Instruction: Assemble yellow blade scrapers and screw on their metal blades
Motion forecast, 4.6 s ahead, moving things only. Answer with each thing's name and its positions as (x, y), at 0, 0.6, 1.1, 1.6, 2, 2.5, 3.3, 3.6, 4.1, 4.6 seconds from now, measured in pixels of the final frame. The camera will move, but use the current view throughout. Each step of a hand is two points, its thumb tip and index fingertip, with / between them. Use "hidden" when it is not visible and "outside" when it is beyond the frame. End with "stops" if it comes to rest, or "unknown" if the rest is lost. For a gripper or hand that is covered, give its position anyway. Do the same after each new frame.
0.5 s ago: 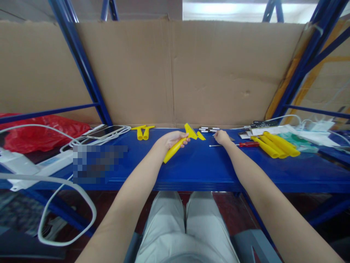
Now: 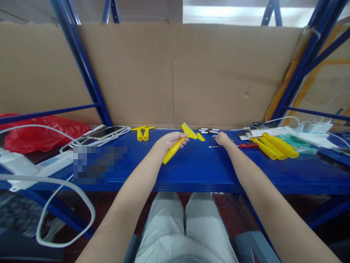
yellow blade scraper: (178, 145) (175, 143) (176, 143) (176, 140) (179, 142) (180, 145) (179, 144) (179, 143) (170, 138) (168, 140)
left hand: (187, 136)/(187, 136) (188, 135)/(185, 133) (189, 135)/(186, 133) (192, 133)/(185, 133) (193, 134)/(190, 133) (192, 136)/(190, 135) (191, 137)/(190, 136) (191, 135)/(189, 133) (177, 132)/(176, 132) (178, 133)/(176, 132)
right hand: (215, 138)/(215, 138) (213, 134)/(212, 134) (202, 128)/(202, 131) (196, 127)/(198, 131) (195, 129)/(197, 132) (194, 132)/(197, 135) (192, 132)/(192, 129) (195, 127)/(196, 127) (226, 131)/(227, 131) (246, 148)/(242, 147)

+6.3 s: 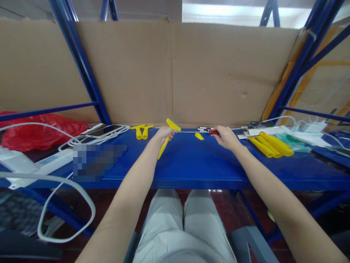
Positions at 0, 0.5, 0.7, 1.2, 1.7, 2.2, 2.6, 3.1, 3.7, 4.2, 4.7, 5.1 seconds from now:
red-handled screwdriver: (208, 132) (210, 132) (210, 133) (209, 133) (208, 133) (204, 139) (204, 140) (205, 140) stops
right hand: (213, 134)/(211, 132) (215, 134)/(213, 131) (214, 134)/(213, 132) (213, 135)/(213, 133) (213, 135)/(212, 134) (207, 141)/(208, 138) (206, 141)/(207, 141) (206, 142)/(208, 141) (207, 141)/(209, 140) (206, 139)/(207, 138) (208, 138)/(209, 138) (209, 139)/(211, 138)

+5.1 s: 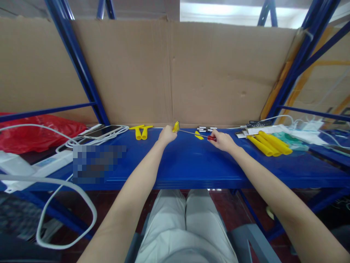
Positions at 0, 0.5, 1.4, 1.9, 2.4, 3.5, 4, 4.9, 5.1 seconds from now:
right hand: (209, 139)/(210, 137) (206, 141)/(207, 139) (206, 140)/(208, 140) (206, 141)/(208, 139) (205, 141)/(206, 142) (204, 143)/(206, 143) (202, 144)/(207, 145) stops

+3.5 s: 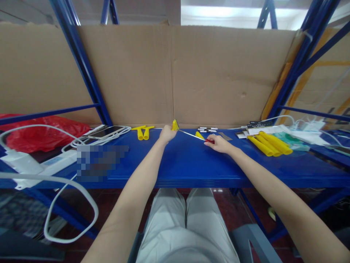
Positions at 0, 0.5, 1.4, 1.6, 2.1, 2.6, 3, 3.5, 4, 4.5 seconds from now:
red-handled screwdriver: (205, 140) (204, 141) (205, 141) (205, 141) (205, 141) (206, 140) (206, 141) (211, 139) (219, 141) (219, 141)
right hand: (204, 143)/(207, 143) (203, 144)/(208, 145) (203, 145)/(208, 145) (203, 144)/(208, 146) (205, 145)/(210, 143) (203, 144)/(208, 145) (203, 144)/(208, 145) (211, 142)/(213, 142) (220, 143)/(220, 143) (220, 142)/(219, 141)

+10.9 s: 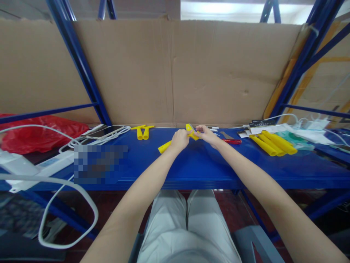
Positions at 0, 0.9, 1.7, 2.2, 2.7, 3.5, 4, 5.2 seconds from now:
yellow blade scraper: (179, 140) (185, 135) (185, 133) (183, 140) stops
gray metal blade: (227, 136) (227, 136) hidden hidden hidden hidden hidden (197, 124)
left hand: (188, 136)/(192, 132) (186, 137)/(196, 130) (188, 136)/(195, 126) (189, 135)/(185, 125) (189, 136)/(185, 126) (190, 137)/(187, 127) (193, 137)/(194, 126) (192, 135)/(193, 124)
right hand: (194, 133)/(195, 129) (198, 133)/(199, 134) (205, 125)/(202, 129) (225, 136)/(223, 134) (223, 136)/(219, 133) unknown

